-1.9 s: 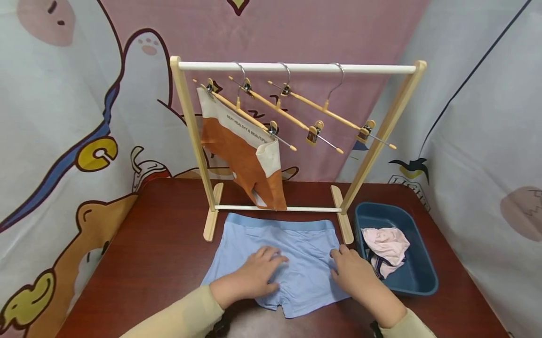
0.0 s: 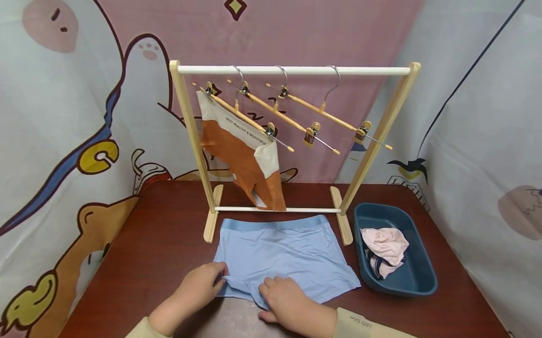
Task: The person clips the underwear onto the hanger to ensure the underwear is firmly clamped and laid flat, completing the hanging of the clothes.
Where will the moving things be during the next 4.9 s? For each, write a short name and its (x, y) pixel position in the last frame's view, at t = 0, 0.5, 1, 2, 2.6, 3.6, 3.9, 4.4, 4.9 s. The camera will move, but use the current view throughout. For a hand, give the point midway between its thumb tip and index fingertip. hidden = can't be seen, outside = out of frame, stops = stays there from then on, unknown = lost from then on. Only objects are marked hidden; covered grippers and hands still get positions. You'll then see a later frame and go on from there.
left hand: (229, 282) (218, 289) (206, 287) (234, 269) (248, 254) (254, 243) (239, 220) (199, 180) (200, 153)
right hand: (270, 304) (280, 290) (278, 297) (293, 267) (315, 261) (313, 240) (318, 227) (348, 176) (349, 132)

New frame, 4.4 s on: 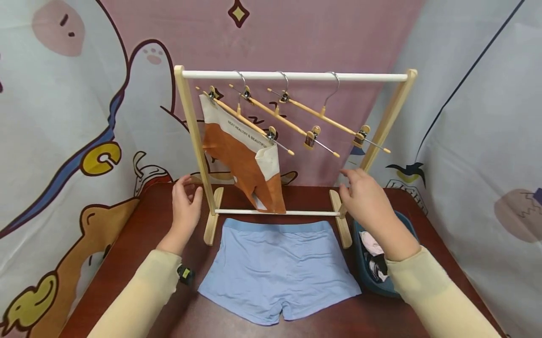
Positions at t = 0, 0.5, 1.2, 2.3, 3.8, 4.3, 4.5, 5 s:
wooden clip hanger: (279, 117) (279, 117) (279, 117) (282, 110) (310, 159) (311, 183) (311, 193) (306, 215)
left hand: (201, 182) (202, 156) (210, 161) stops
right hand: (347, 178) (348, 135) (297, 120) (302, 119) (331, 168) (332, 192) (332, 203) (327, 223)

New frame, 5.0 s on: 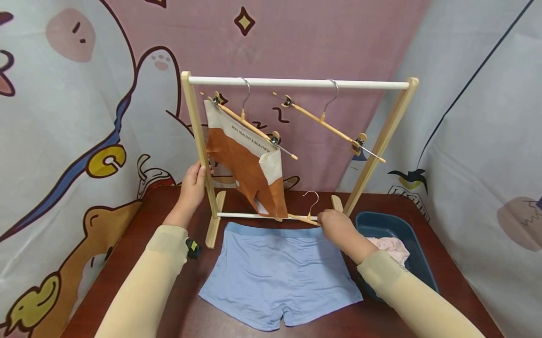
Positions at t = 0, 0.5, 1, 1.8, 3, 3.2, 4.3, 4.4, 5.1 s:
wooden clip hanger: (308, 220) (286, 228) (277, 222) (277, 223) (276, 225) (276, 225) (278, 222) stops
left hand: (212, 162) (212, 162) (213, 162) (211, 162) (229, 217) (236, 223) (237, 223) (237, 222) (243, 227)
right hand: (329, 227) (308, 231) (295, 223) (293, 224) (263, 221) (258, 215) (257, 207) (257, 207) (256, 212)

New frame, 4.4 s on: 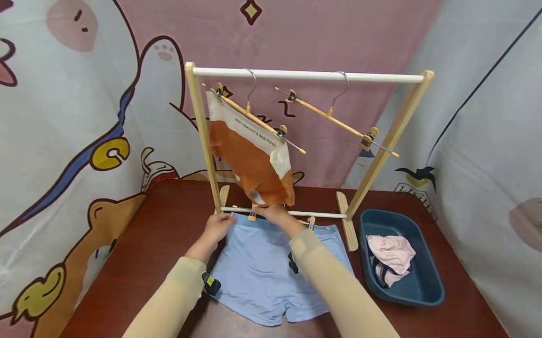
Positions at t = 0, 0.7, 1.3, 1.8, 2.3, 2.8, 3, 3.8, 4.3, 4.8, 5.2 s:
right hand: (261, 203) (260, 208) (263, 205) (264, 205) (264, 203) (263, 206) (264, 206) (264, 207) (271, 211) (323, 217) (341, 226)

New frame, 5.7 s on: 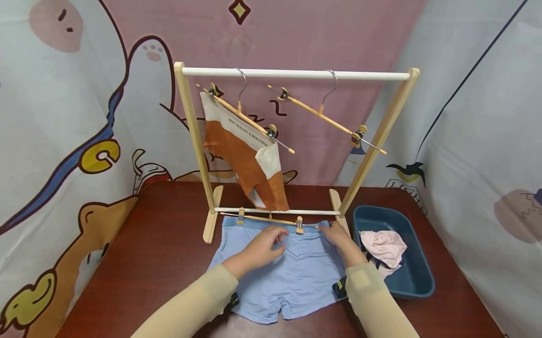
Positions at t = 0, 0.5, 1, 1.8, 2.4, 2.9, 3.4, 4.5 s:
left hand: (292, 240) (307, 221) (310, 220) (310, 207) stops

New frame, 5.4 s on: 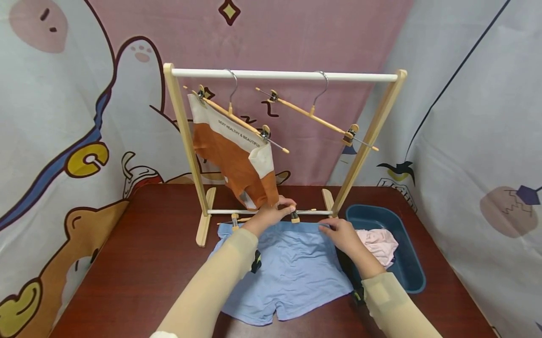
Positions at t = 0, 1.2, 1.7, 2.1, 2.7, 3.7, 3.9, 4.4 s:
right hand: (326, 227) (324, 222) (327, 228) (319, 222) (314, 224) (313, 221) stops

